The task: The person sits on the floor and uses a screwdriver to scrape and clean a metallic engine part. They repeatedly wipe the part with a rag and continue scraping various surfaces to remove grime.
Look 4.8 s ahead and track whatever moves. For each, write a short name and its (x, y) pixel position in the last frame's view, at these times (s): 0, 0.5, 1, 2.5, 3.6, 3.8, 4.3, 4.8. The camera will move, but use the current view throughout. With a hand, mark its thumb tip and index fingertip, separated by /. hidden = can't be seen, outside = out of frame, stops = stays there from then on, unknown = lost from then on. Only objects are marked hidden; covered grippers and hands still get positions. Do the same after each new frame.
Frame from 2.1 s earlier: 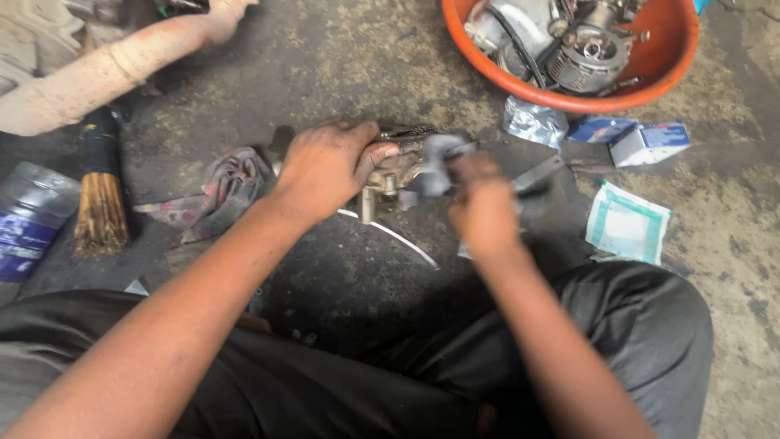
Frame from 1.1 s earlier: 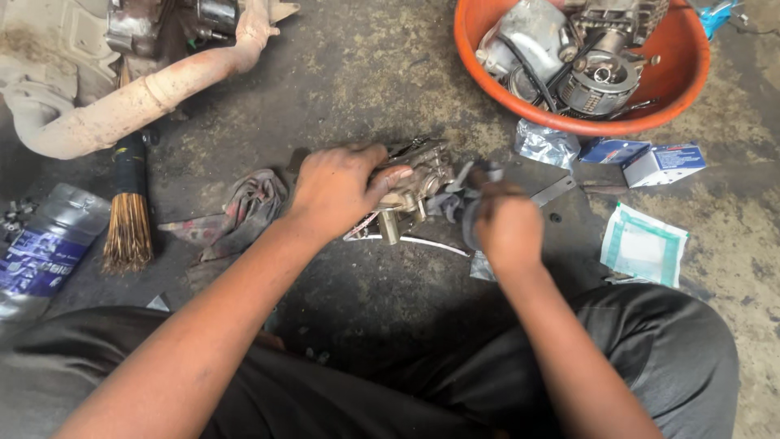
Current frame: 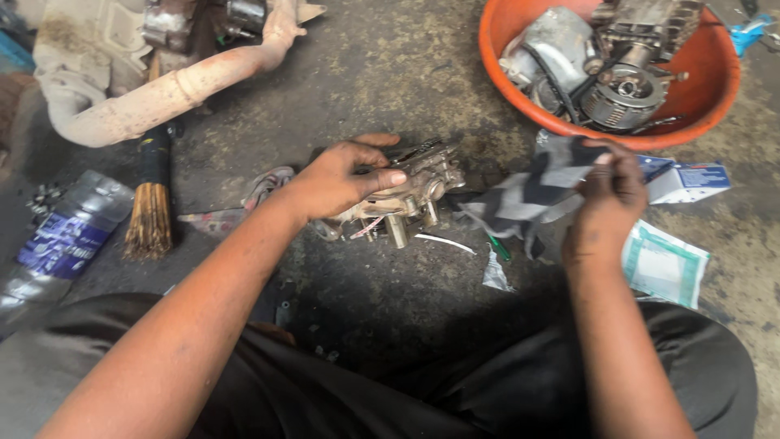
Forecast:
metal engine cylinder head: (396, 189) (390, 190) (363, 167) (416, 195) (418, 193) (420, 192) (426, 190) (428, 199)
grey and black patterned rag: (536, 195) (539, 211) (460, 346) (426, 324) stops
green-handled screwdriver: (498, 248) (498, 248) (498, 248) (514, 215) (479, 220) (464, 232) (471, 224) (528, 197)
left hand: (400, 179)/(390, 182) (385, 186)/(387, 181) (366, 126)/(349, 145) (441, 176)/(429, 168) (442, 176)/(432, 167) (443, 176)/(431, 166) (446, 184)/(437, 172) (457, 204)/(452, 185)
right hand: (596, 160)/(593, 145) (593, 180)/(590, 162) (440, 318)/(422, 327) (494, 201)/(489, 197) (461, 188)/(467, 184) (445, 209)/(457, 198) (456, 196)/(465, 192) (531, 163)/(519, 184)

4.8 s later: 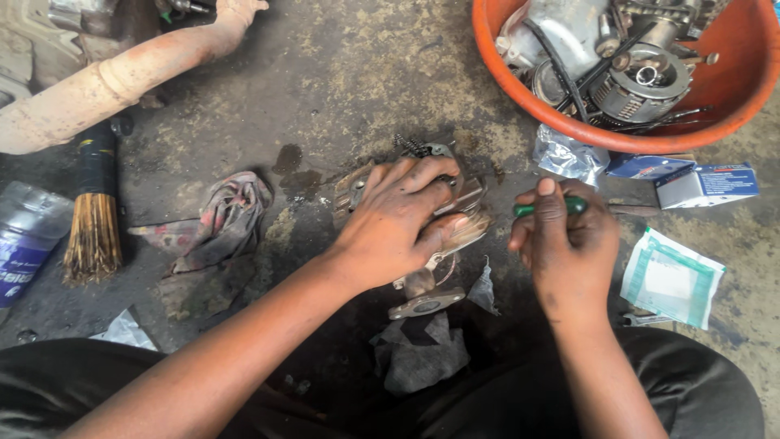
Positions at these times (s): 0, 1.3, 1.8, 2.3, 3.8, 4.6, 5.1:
green-handled screwdriver: (536, 209) (532, 210) (531, 202) (531, 197) (518, 198) (523, 198) (517, 197)
left hand: (452, 230)/(446, 204) (456, 231)/(449, 206) (438, 203)/(434, 191) (447, 200)/(440, 185) (438, 196)/(431, 189) stops
right hand: (546, 183)/(528, 204) (553, 177)/(528, 206) (542, 184)/(519, 200) (549, 180)/(521, 193) (533, 180)/(511, 195) stops

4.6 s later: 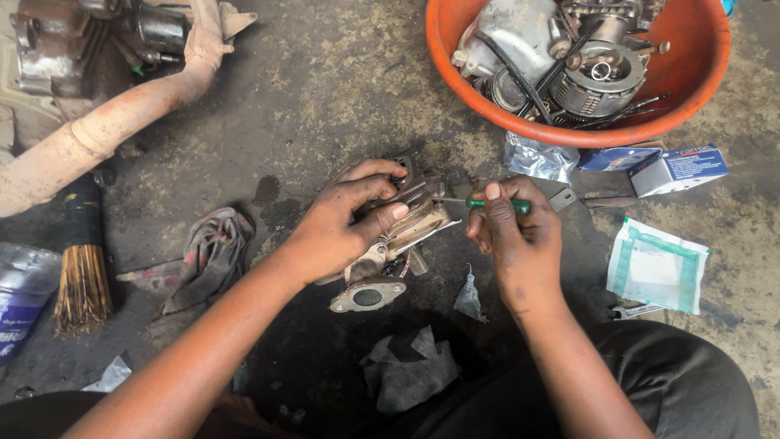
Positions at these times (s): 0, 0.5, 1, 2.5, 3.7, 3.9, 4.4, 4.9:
metal engine cylinder head: (388, 229) (385, 230) (388, 231) (352, 256) stops
green-handled screwdriver: (483, 204) (476, 204) (484, 200) (406, 262) (413, 257) stops
left hand: (401, 214)/(398, 210) (403, 215)/(398, 211) (403, 216)/(398, 211) (346, 266)/(322, 269) (355, 261)/(324, 268) (358, 263)/(329, 268) (356, 254)/(326, 268) (357, 255)/(330, 266)
right hand: (493, 187)/(480, 201) (488, 184)/(477, 205) (498, 183)/(484, 200) (412, 275)/(403, 265) (421, 266)/(409, 258) (417, 271)/(401, 260) (416, 260)/(407, 252) (419, 260)/(408, 255)

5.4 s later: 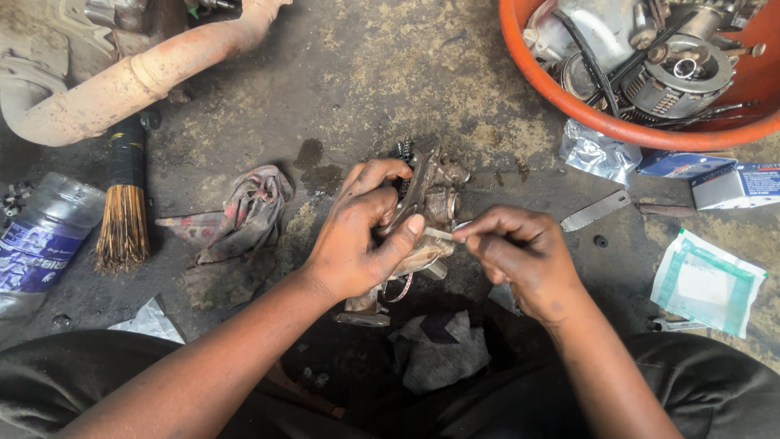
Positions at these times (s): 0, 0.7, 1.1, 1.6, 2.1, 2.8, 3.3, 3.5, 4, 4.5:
metal engine cylinder head: (412, 227) (407, 223) (411, 222) (433, 212) (466, 190) (470, 192) (473, 204) (468, 214) (458, 219) (468, 228)
green-handled screwdriver: (461, 239) (465, 230) (503, 199) (552, 180) (584, 173) (571, 217) (624, 191) (620, 188) (614, 183) (608, 178)
left hand: (417, 222)/(384, 231) (421, 218)/(385, 231) (397, 188)/(390, 220) (447, 158)/(434, 190) (442, 185)/(459, 166) (401, 153)/(401, 162) (411, 137)/(381, 179) (401, 140)/(359, 181) (418, 170)/(364, 206) (469, 302)/(472, 234)
right hand: (476, 242)/(462, 236) (481, 233)/(464, 224) (518, 205)/(504, 194) (564, 185)/(554, 174) (591, 179)/(583, 168) (543, 210)/(570, 197) (597, 209)/(589, 209) (582, 206)/(567, 213) (562, 204)/(549, 214) (593, 170)/(577, 178)

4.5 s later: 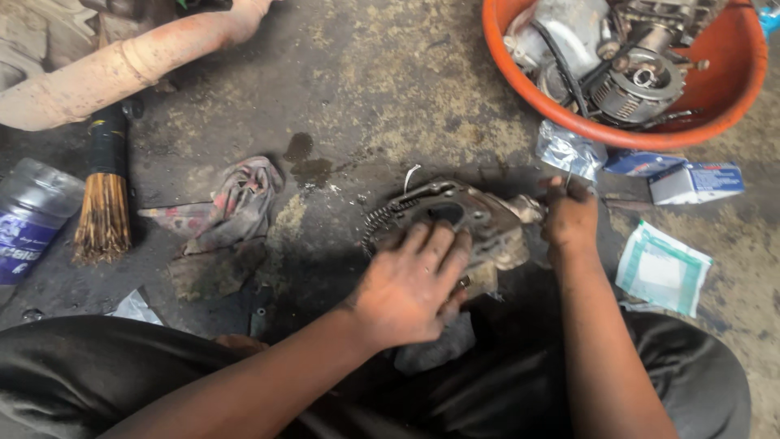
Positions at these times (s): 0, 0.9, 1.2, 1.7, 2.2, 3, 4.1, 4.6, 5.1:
metal engine cylinder head: (451, 229) (452, 251) (455, 252) (453, 257) (455, 259) (461, 259) (467, 254) (458, 242) (440, 229)
green-handled screwdriver: (568, 185) (513, 295) (495, 287) (494, 282) (482, 308) (502, 293) (593, 230) (519, 205) (516, 204)
left hand: (459, 295)/(462, 233) (435, 248)/(450, 224) (439, 248)/(451, 229) (442, 255)/(453, 233) (450, 257)/(456, 234) (448, 254)/(455, 234) (424, 224)/(424, 211) (390, 224)/(418, 253) (396, 219)/(405, 222)
right hand: (555, 178)/(541, 185) (497, 301)/(490, 282) (510, 301)/(497, 279) (516, 299)/(493, 282) (501, 315)/(487, 303) (511, 304)/(499, 285) (575, 223)/(577, 250) (532, 187)/(536, 196) (536, 189)/(521, 214)

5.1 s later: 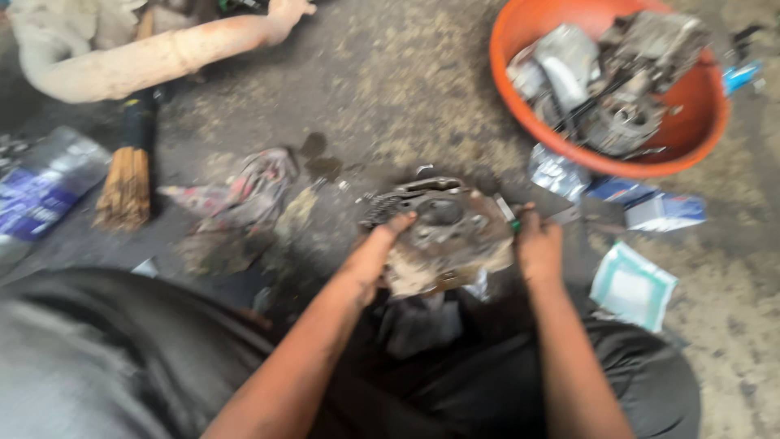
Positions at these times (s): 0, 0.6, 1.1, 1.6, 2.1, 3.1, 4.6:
metal engine cylinder head: (441, 234) (414, 226) (415, 190) (419, 209) (436, 235) (402, 188) (416, 190)
green-handled screwdriver: (511, 219) (474, 220) (496, 184) (526, 179) (512, 210) (450, 239) (425, 241)
left hand: (406, 217)/(410, 225) (384, 191)/(363, 198) (396, 211)/(339, 187) (436, 244)/(353, 192) (427, 313)/(387, 202) (371, 220)/(353, 163) (364, 212)/(368, 165)
right hand: (529, 207)/(515, 229) (490, 203)/(483, 226) (512, 168)/(507, 193) (526, 178)/(515, 191) (510, 220)/(507, 206) (441, 242)/(442, 224) (431, 250)/(428, 237)

